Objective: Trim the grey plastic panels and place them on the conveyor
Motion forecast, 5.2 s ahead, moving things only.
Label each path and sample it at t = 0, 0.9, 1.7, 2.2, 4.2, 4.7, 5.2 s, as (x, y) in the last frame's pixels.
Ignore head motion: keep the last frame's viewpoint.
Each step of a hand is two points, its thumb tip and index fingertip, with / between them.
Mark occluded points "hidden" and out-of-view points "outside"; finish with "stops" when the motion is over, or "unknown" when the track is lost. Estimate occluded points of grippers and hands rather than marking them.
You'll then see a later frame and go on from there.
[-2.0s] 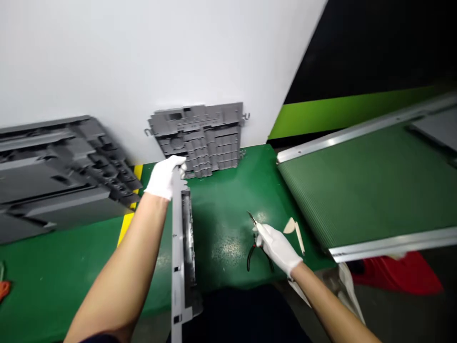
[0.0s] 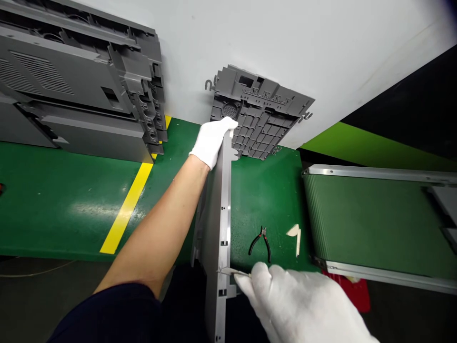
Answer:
grey plastic panel: (220, 233) (219, 227) (218, 218) (216, 222) (248, 192) (309, 242) (259, 248)
slim silver utility knife: (232, 272) (237, 249) (229, 141) (224, 140) (298, 247) (421, 293) (284, 211)
left hand: (237, 123)/(230, 134) (238, 120)/(232, 133) (230, 111)/(226, 136) (228, 114)/(223, 137) (248, 230)/(254, 206) unknown
right hand: (253, 282)/(264, 296) (214, 272)/(242, 270) (235, 137)/(247, 157) (228, 142)/(243, 153) (284, 240)/(287, 266) (413, 302)/(358, 305) (259, 240)/(279, 246)

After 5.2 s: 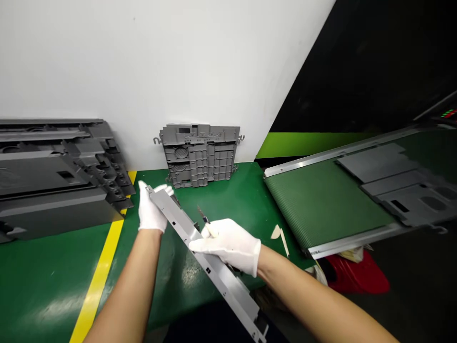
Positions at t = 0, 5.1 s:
grey plastic panel: (204, 259) (216, 255)
slim silver utility knife: (206, 221) (242, 267)
left hand: (147, 177)/(168, 187) (205, 168)/(200, 171)
right hand: (186, 251)/(210, 250) (229, 280)/(248, 291)

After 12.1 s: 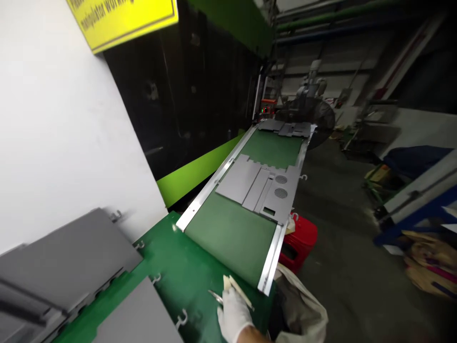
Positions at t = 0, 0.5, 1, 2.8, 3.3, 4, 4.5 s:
slim silver utility knife: (216, 297) (226, 314) stops
black and red cutting pliers: hidden outside outside outside outside (177, 336) (175, 334)
right hand: (217, 312)/(220, 296) outside outside outside outside (176, 339)/outside (174, 338)/outside

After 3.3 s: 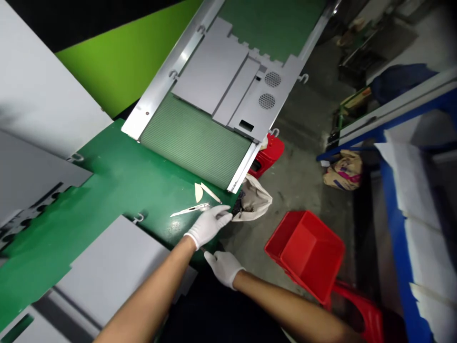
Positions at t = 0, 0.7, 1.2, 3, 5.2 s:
grey plastic panel with hooks: (100, 286) (107, 312) (100, 316) (110, 332) (123, 311)
black and red cutting pliers: (208, 252) (142, 233) (140, 233) (131, 239) (216, 258)
left hand: (228, 216)/(228, 211) (132, 208)/(131, 222) (129, 209)/(129, 221) (144, 224)/(134, 231) outside
right hand: (207, 252)/(213, 265) (140, 236)/(155, 243) (138, 236)/(154, 242) (124, 246)/(142, 247) (217, 258)/(227, 269)

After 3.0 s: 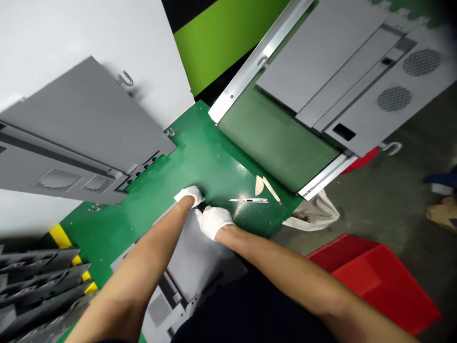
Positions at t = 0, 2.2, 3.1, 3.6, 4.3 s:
grey plastic panel with hooks: (182, 267) (184, 255) (186, 254) (196, 256) (199, 254)
black and red cutting pliers: (201, 207) (270, 251) (269, 253) (266, 249) (265, 247)
left hand: (209, 196)/(201, 200) (163, 269)/(156, 267) (162, 264)/(159, 271) (184, 245)/(177, 242) (272, 238)/(259, 240)
right hand: (198, 210)/(207, 216) (272, 252)/(279, 267) (271, 257)/(276, 264) (266, 252)/(272, 258) (266, 250)/(272, 256)

